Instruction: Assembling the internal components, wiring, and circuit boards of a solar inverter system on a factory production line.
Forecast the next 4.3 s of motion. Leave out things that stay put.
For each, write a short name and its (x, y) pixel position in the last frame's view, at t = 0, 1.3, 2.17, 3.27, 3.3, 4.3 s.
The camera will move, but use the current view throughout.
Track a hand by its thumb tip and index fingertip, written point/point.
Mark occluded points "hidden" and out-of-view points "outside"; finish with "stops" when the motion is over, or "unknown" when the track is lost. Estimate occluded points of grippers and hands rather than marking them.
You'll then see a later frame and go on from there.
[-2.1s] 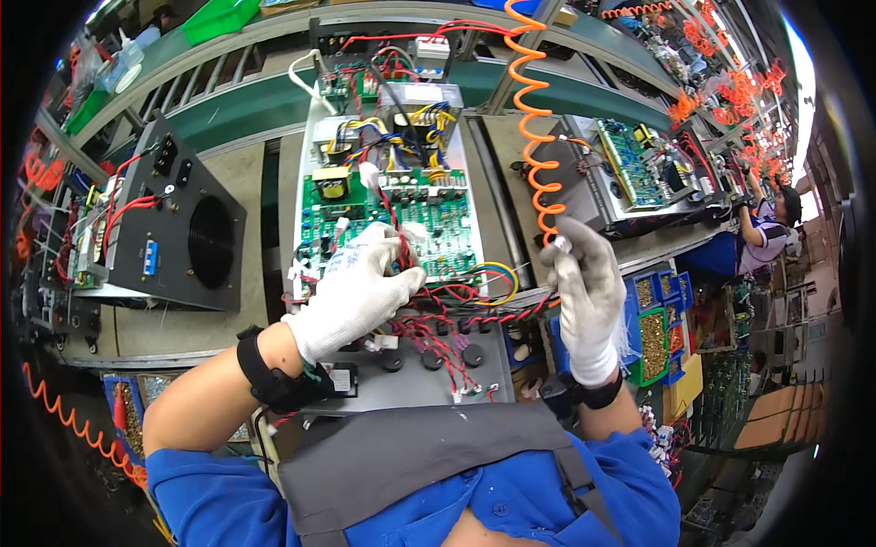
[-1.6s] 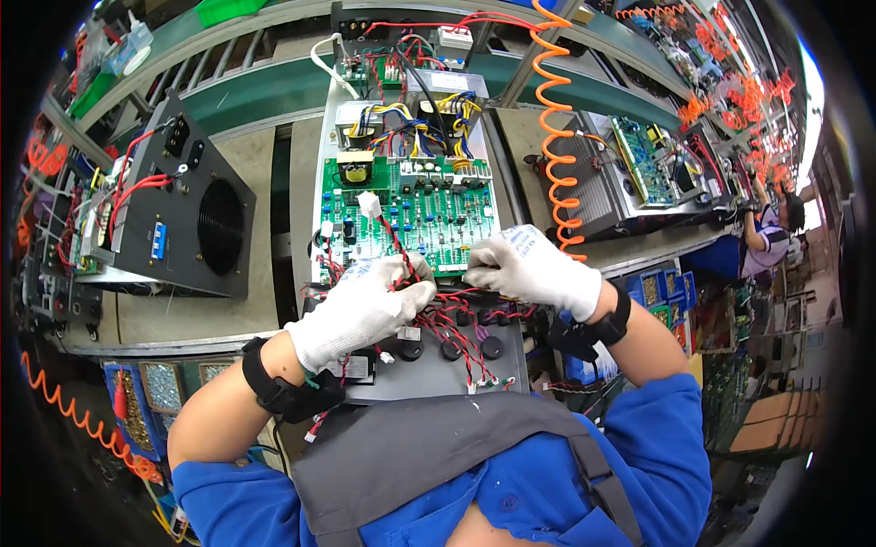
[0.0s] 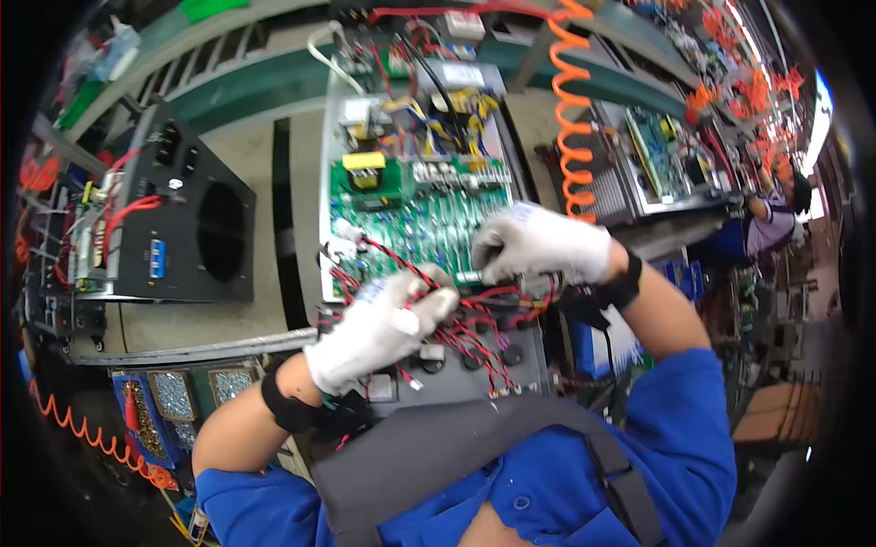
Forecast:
red and black wire bundle with white connectors: (463, 306) (475, 300) (467, 307) (446, 315) (448, 317) (454, 320)
left hand: (449, 298)/(443, 304) (423, 254)/(425, 248) (429, 246)/(430, 244) (408, 275)/(403, 245) (395, 258)/(396, 216) (394, 338)/(400, 324)
right hand: (497, 278)/(488, 266) (518, 212)/(520, 201) (508, 211)/(508, 194) (467, 228)/(469, 233) (456, 227)/(463, 232) (486, 276)/(486, 263)

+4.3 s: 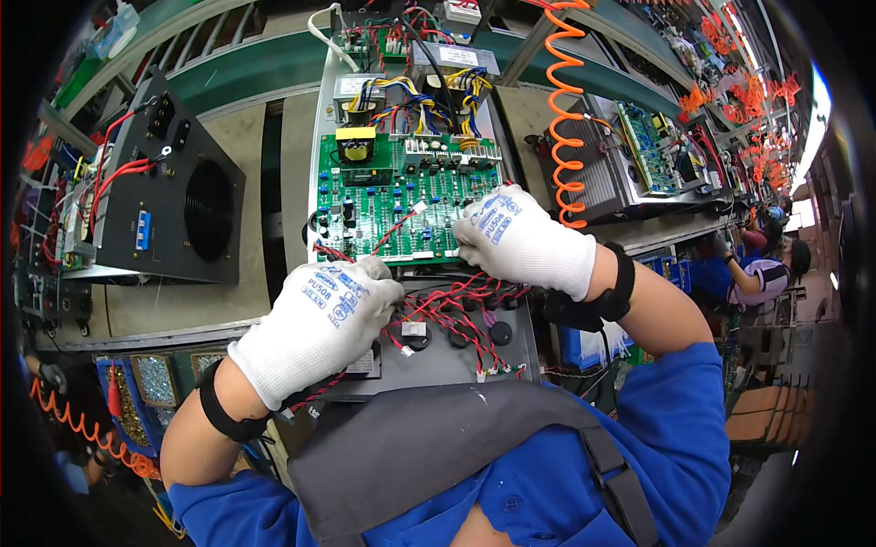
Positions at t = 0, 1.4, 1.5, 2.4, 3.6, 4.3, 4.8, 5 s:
gray metal inverter front panel: (431, 350) (431, 350) (431, 350) (431, 350) (431, 350) (419, 361) (416, 384) (414, 386)
red and black wire bundle with white connectors: (441, 297) (459, 297) (459, 298) (448, 295) (408, 298) (407, 307) (406, 334) (412, 331)
left hand: (378, 312)/(385, 299) (409, 338)/(410, 319) (414, 329)/(410, 310) (409, 288)/(411, 270) (334, 267)/(345, 263) (335, 378)/(333, 335) (333, 412)/(340, 369) (331, 412)/(335, 367)
right hand: (474, 255)/(473, 242) (525, 301)/(497, 265) (526, 321)/(488, 258) (473, 240)/(469, 240) (468, 261)/(465, 253) (460, 356)/(452, 319) (334, 285)/(328, 264) (382, 314)/(372, 295)

